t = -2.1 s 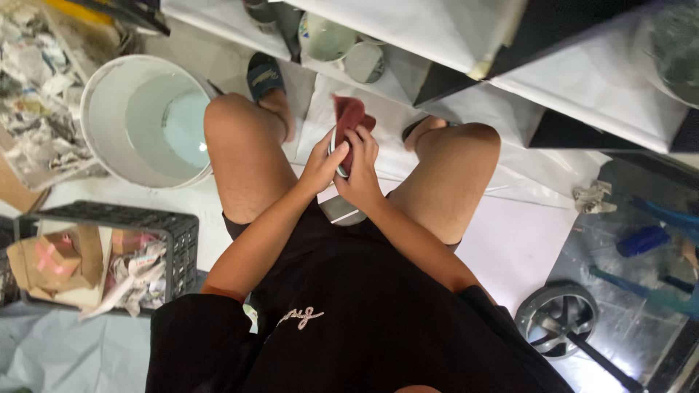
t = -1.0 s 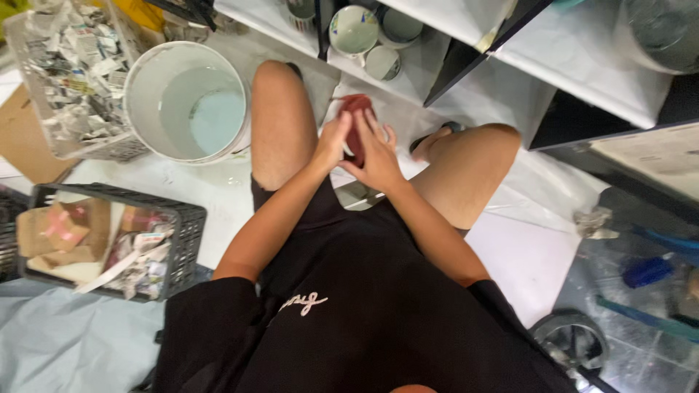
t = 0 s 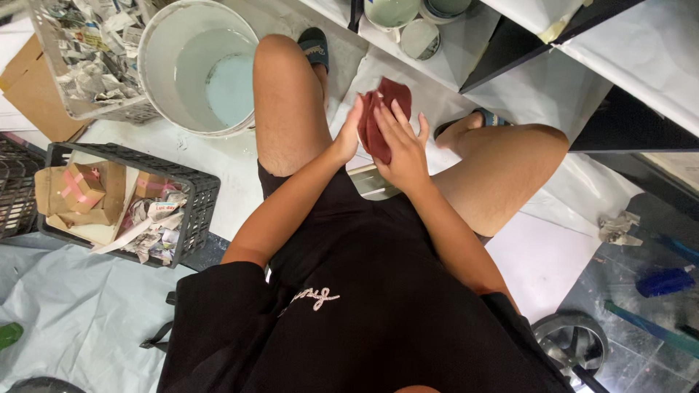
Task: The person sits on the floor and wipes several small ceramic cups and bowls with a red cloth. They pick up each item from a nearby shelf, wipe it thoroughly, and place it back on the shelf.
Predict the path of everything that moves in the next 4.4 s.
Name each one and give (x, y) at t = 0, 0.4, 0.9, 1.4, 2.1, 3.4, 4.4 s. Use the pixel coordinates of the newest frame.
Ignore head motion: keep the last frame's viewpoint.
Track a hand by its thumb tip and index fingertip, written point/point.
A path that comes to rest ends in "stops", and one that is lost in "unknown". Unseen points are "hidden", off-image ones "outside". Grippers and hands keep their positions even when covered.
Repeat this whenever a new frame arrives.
red cloth: (383, 115) (377, 120) (393, 104) (382, 117) (403, 103) (410, 117) (410, 115)
small white ceramic bowl: (368, 118) (368, 129) (371, 115) (373, 129) (383, 98) (398, 108) (396, 113)
left hand: (354, 97)/(383, 96) (353, 96)/(386, 98) (360, 101)/(384, 102) (363, 104)/(392, 94) (372, 98)/(372, 114) (388, 115)/(367, 119) (392, 135)/(383, 136)
right hand: (374, 151)/(377, 111) (369, 152)/(373, 139) (382, 142)/(382, 113) (374, 148)/(382, 141) (399, 144)/(416, 91) (413, 115)/(420, 101) (412, 112)/(415, 102)

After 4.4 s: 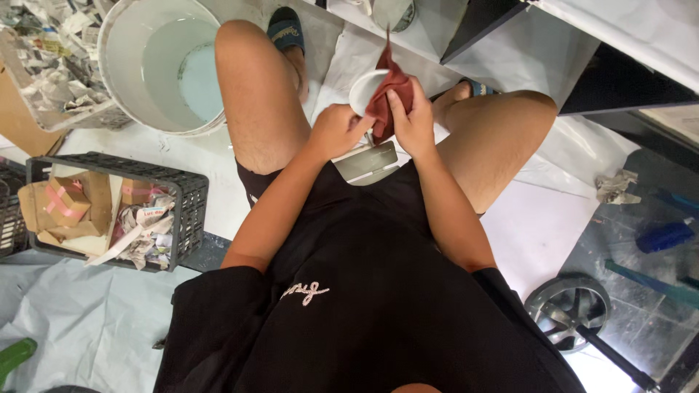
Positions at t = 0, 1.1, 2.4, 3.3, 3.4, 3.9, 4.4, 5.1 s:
red cloth: (389, 96) (402, 105) (399, 111) (398, 118) (399, 115) (384, 114) (438, 120) (531, 198)
small white ceramic bowl: (374, 95) (390, 98) (379, 107) (378, 112) (380, 107) (366, 112) (427, 106) (578, 44)
left hand: (373, 119)/(363, 120) (360, 110)/(357, 119) (378, 131)/(377, 139) (359, 113)/(353, 124) (363, 114)/(361, 126) (355, 115)/(351, 119) (417, 100)/(410, 116) (570, 53)/(539, 100)
right hand: (390, 92)/(392, 81) (413, 93)/(416, 82) (399, 104)/(403, 89) (400, 109)/(403, 104) (407, 106)/(409, 94) (388, 112)/(393, 104) (430, 113)/(435, 105) (565, 219)/(541, 183)

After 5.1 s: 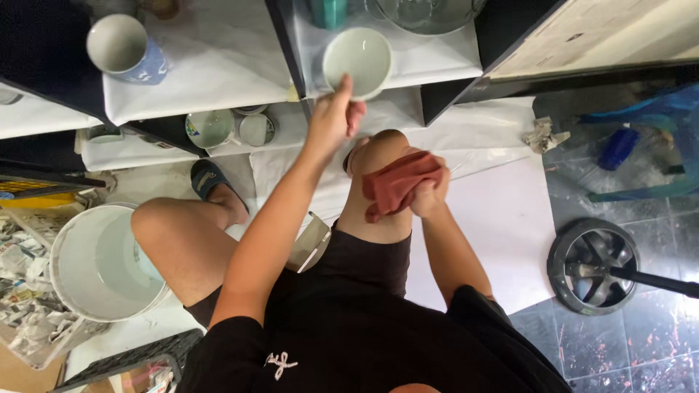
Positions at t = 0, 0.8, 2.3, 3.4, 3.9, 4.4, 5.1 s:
red cloth: (400, 183) (362, 195) (292, 163) (302, 165) (225, 265) (217, 281) (273, 115)
small white ceramic bowl: (357, 63) (357, 16) stops
small patterned white teacup: (256, 130) (256, 130) (256, 130) (265, 132) (75, 271) (64, 277) (229, 175)
left hand: (343, 78)/(358, 114) (366, 61)/(381, 100) (266, 127)/(259, 118) (259, 151)/(257, 149) (103, 282)/(94, 293) (86, 293)/(77, 292) (226, 195)/(221, 176)
right hand: (426, 186)/(406, 166) (384, 194)/(362, 194) (303, 147)/(296, 153) (310, 144)/(306, 148) (228, 233)/(219, 243) (212, 247)/(203, 254) (279, 120)/(290, 104)

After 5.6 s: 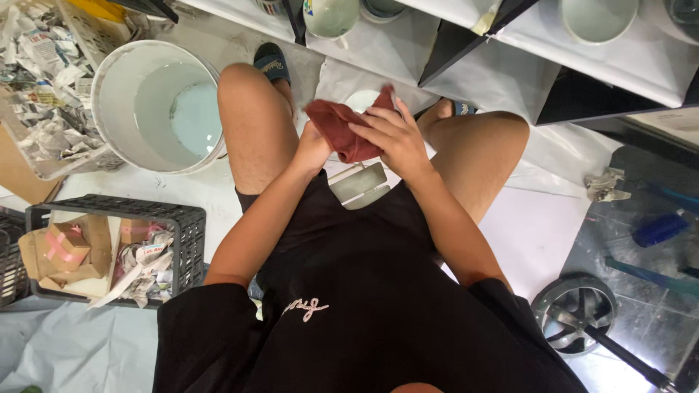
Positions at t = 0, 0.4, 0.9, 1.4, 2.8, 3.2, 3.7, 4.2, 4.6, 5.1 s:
red cloth: (347, 128) (350, 123) (343, 120) (349, 116) (356, 108) (362, 115) (364, 113) (351, 125) (359, 122) (360, 129)
small patterned white teacup: (364, 107) (367, 98) (364, 97) (371, 116) (329, 98) (326, 107) (330, 121) (333, 133) hidden hidden
left hand: (346, 130)/(347, 118) (321, 123)/(341, 110) (339, 123)/(345, 114) (344, 123)/(347, 117) (329, 114)/(325, 91) (329, 113)/(333, 99) (319, 106)/(323, 95) (337, 121)/(340, 108) (353, 141)/(348, 103) (353, 125)/(351, 116)
right hand: (370, 141)/(353, 123) (365, 139)/(355, 122) (364, 151)/(351, 121) (372, 131)/(381, 112) (394, 110)/(388, 106) (398, 111)/(384, 101) (408, 106)/(402, 111) (399, 107)/(400, 86) (369, 131)/(364, 115) (366, 125)/(370, 118)

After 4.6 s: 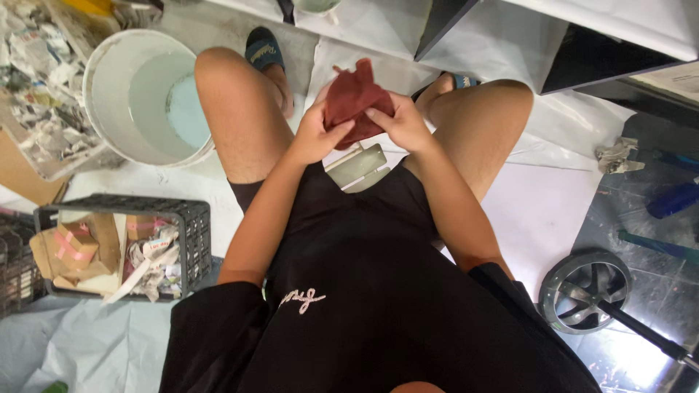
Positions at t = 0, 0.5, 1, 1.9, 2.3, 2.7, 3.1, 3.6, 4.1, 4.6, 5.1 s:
left hand: (350, 123)/(343, 82) (349, 106)/(347, 97) (350, 106)/(348, 93) (344, 106)/(338, 102) (348, 110)/(326, 108) (351, 116)/(338, 111) (351, 111)/(340, 99) (348, 117)/(331, 110) (344, 101)/(334, 101) (346, 106)/(330, 107) (344, 103)/(343, 100)
right hand: (367, 112)/(361, 95) (363, 106)/(367, 98) (361, 114)/(371, 91) (362, 107)/(374, 87) (370, 109)/(372, 98) (365, 113)/(369, 98) (371, 107)/(369, 96) (361, 116)/(383, 109) (367, 113)/(363, 92) (362, 110)/(370, 100) (369, 109)/(367, 92)

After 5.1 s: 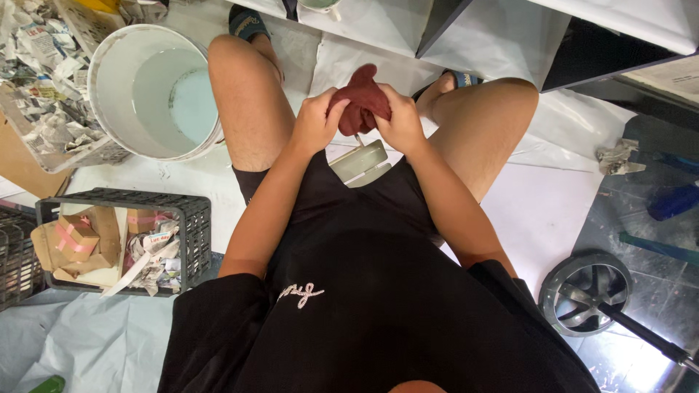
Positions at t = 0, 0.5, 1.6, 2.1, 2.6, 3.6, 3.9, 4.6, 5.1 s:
left hand: (347, 99)/(346, 97) (347, 105)/(330, 104) (349, 102)/(339, 93) (351, 102)/(354, 85) (346, 98)/(347, 80) (342, 98)/(335, 92) (345, 105)/(339, 95) (345, 105)/(335, 106) (344, 104)/(346, 102)

